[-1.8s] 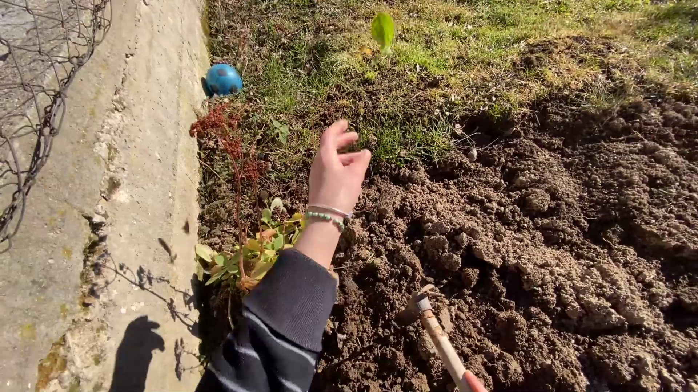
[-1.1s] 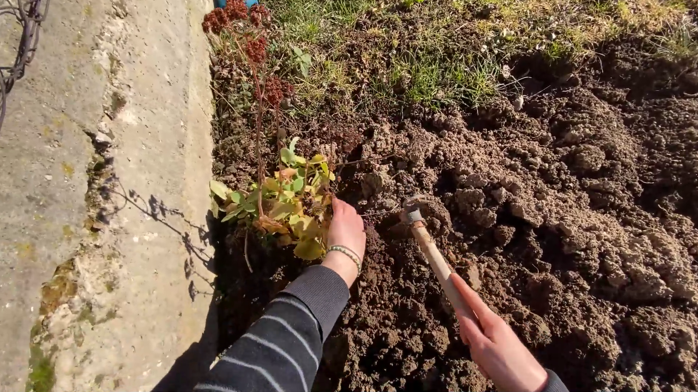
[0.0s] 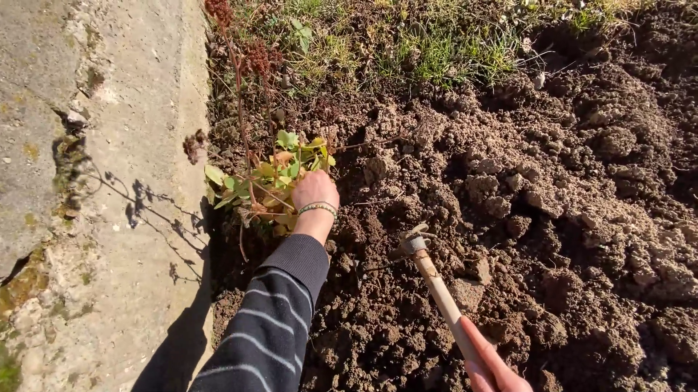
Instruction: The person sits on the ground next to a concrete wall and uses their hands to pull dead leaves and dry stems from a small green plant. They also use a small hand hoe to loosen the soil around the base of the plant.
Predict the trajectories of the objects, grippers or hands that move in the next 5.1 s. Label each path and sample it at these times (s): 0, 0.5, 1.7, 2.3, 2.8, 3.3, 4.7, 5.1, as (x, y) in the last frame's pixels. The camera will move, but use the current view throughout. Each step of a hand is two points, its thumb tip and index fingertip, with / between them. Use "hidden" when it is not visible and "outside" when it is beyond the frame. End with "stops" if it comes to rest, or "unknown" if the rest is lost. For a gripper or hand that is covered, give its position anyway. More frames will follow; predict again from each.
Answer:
small hand hoe with wooden handle: (436, 287) (439, 286) (430, 278) (365, 283) stops
withered brown leaf: hidden hidden (267, 215) (267, 215) (267, 215) (257, 212) (301, 262) (343, 250)
left hand: (327, 182)/(322, 193) (328, 180)/(328, 196) (304, 246)/(292, 244) (299, 249)/(296, 258) (272, 229)/(245, 211) (259, 217)/(255, 216) (275, 291)/(278, 278) (278, 263)/(278, 255)
right hand: (467, 365)/(466, 319) (469, 367)/(466, 320) (461, 361)/(459, 309) (329, 232)/(337, 214) (307, 208)/(311, 206) (258, 218)/(261, 210) (299, 268)/(301, 263) (336, 244)/(334, 250)

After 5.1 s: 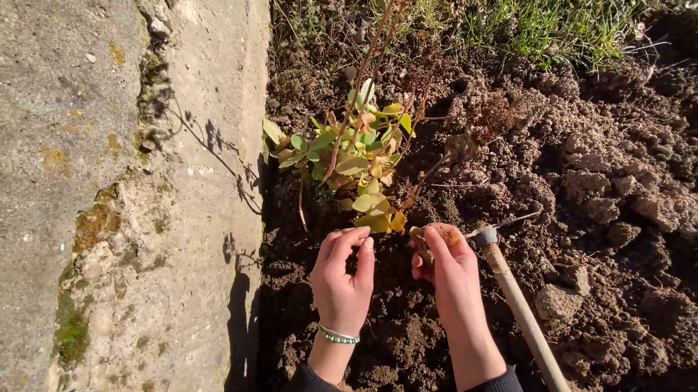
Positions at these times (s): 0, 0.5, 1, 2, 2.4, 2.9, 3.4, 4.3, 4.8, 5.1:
dry stalk with red-brown flower heads: (364, 71) (364, 71) (364, 71) (364, 71) (364, 71) (364, 71) (364, 71) (517, 54) (495, 34) (445, 3)
withered brown leaf: (438, 235) (452, 180) (561, 147) hidden hidden hidden hidden hidden hidden hidden
bunch of green and yellow leaves: hidden hidden hidden (277, 134) (277, 134) (277, 134) (277, 134) (302, 151) (316, 151) (326, 171)
left hand: (366, 240)/(366, 231) (388, 210)/(389, 190) (411, 199)/(391, 234) (304, 235)/(304, 235) (304, 204)/(306, 221) (287, 191)/(301, 202) (286, 183)/(287, 169) (289, 156)/(288, 158) (310, 151)/(304, 161) (316, 184)/(315, 200)
right hand: (428, 227)/(423, 233) (435, 176)/(436, 152) (542, 130)/(533, 117) (428, 223)/(427, 219) (343, 243)/(342, 235) (352, 268)/(351, 262) (306, 184)/(297, 170) (336, 204)/(340, 177) (330, 212)/(336, 193) (329, 234)/(335, 227)

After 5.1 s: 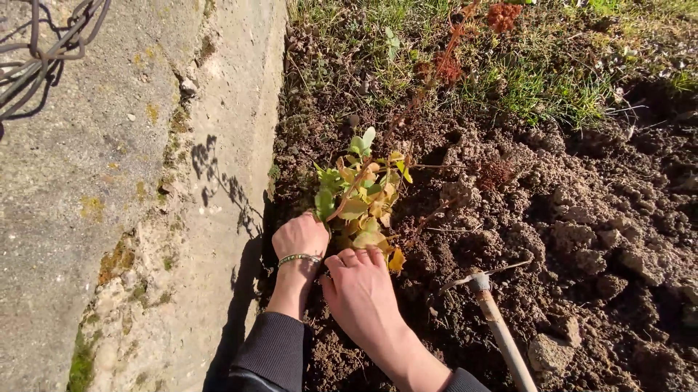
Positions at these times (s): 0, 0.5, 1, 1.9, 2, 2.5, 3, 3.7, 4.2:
dry stalk with red-brown flower heads: (434, 78) (365, 138) stops
bunch of green and yellow leaves: (324, 209) (354, 302) (458, 295) (507, 11) (507, 11) hidden hidden hidden hidden
left hand: (314, 222)/(312, 237) (338, 262)/(350, 262) (361, 249)/(377, 234) (357, 258)/(353, 251) (345, 260)/(344, 256) (360, 281)/(380, 261) (332, 281)/(347, 270) (332, 232)/(334, 223) (333, 223)/(330, 224)
right hand: (323, 274)/(330, 267) (403, 261)/(360, 259) (500, 263)/(468, 248) (484, 214)/(469, 210) (457, 236)/(446, 228) (447, 265)/(451, 254) (329, 224)/(352, 236) (367, 266)/(363, 265) (348, 244)/(355, 237)

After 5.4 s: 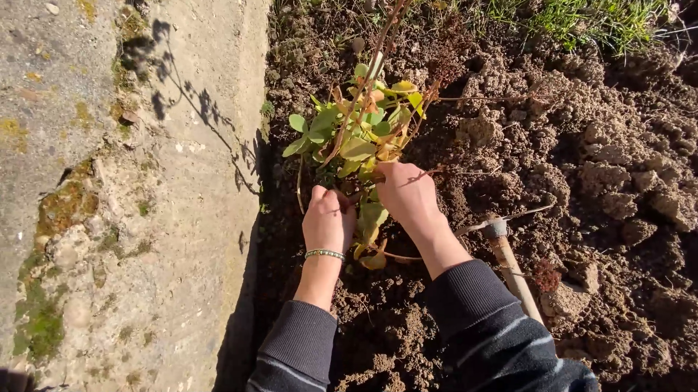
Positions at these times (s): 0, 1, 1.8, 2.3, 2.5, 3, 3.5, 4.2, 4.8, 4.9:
handful of dry brown leaves: hidden hidden (380, 143) (427, 164) (441, 174) (416, 168) (409, 165) (440, 164) (499, 168) (502, 164)
left hand: (349, 208)/(344, 209) (335, 200)/(325, 196) (336, 201)/(329, 197) (330, 200)/(327, 198) (345, 197)/(342, 195) (370, 185)/(375, 168) (361, 170)/(368, 164) (361, 163)/(363, 164) (363, 169)/(356, 162) (364, 165)/(356, 161)
right hand: (385, 186)/(374, 180) (343, 188)/(349, 182) (357, 166)/(371, 155) (414, 163)/(414, 177) (425, 164)/(429, 176) (403, 173)/(409, 172) (396, 171)/(399, 173) (427, 160)/(419, 165) (473, 144)/(461, 167) (473, 141)/(463, 175)

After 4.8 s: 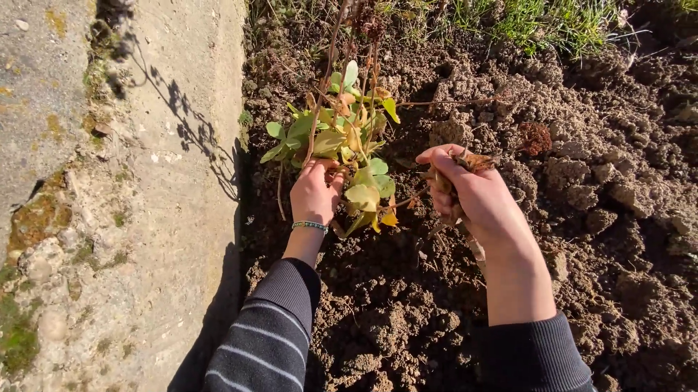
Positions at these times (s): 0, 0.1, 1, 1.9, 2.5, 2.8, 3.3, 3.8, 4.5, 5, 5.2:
dry stalk with red-brown flower heads: (333, 49) (333, 49) (333, 49) (333, 49) outside (233, 37) (210, 163) (208, 232) (223, 236) (215, 119) (227, 73)
handful of dry brown leaves: (460, 170) (464, 166) (591, 227) (568, 36) hidden hidden hidden (351, 105) (373, 63) outside outside
left hand: (339, 177)/(332, 169) (341, 172)/(333, 169) (300, 166)/(286, 186) (348, 139)/(335, 120) (361, 87)/(364, 57) (311, 81)/(328, 103) (302, 120)/(325, 150) (289, 151)/(312, 179) (287, 158)/(307, 184) (300, 108)/(317, 142) (304, 99)/(327, 129)
right hand: (436, 148)/(426, 170) (435, 146)/(428, 178) (515, 218)/(512, 233) (472, 69)/(465, 89) (401, 62)/(413, 57) (328, 141)/(325, 126) (351, 137)/(356, 154) (338, 136)/(341, 143) (362, 90)/(360, 100) outside (381, 128)/(383, 165)

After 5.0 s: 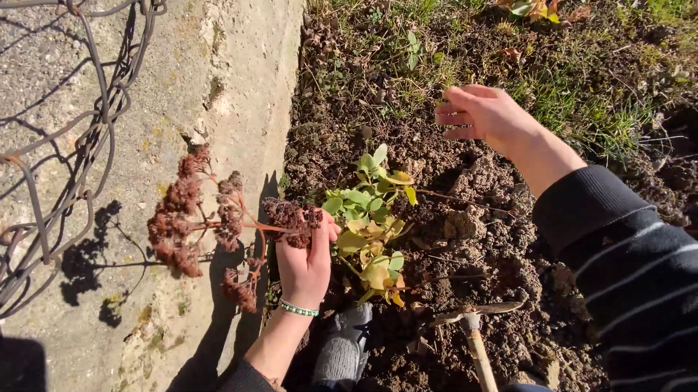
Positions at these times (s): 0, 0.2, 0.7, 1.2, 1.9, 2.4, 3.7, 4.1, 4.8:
dry stalk with red-brown flower heads: (256, 225) (272, 189) (248, 153) (255, 118) (247, 120) (282, 125) (326, 121) (318, 128) (371, 124)
left hand: (322, 218)/(332, 242) (326, 210)/(342, 231) (318, 190)/(333, 201) (319, 176)/(332, 192) (315, 172)/(326, 183) (336, 185)/(336, 207) (381, 209)/(371, 217) (375, 215)/(365, 223) (365, 224)/(369, 228)
right hand: (450, 87)/(444, 95) (388, 226)/(387, 254) (337, 236)/(344, 227) (356, 238)/(354, 232) (382, 223)/(381, 223) (399, 205)/(388, 209) (369, 236)/(381, 243) (370, 232)/(373, 223) (388, 220)/(377, 209)

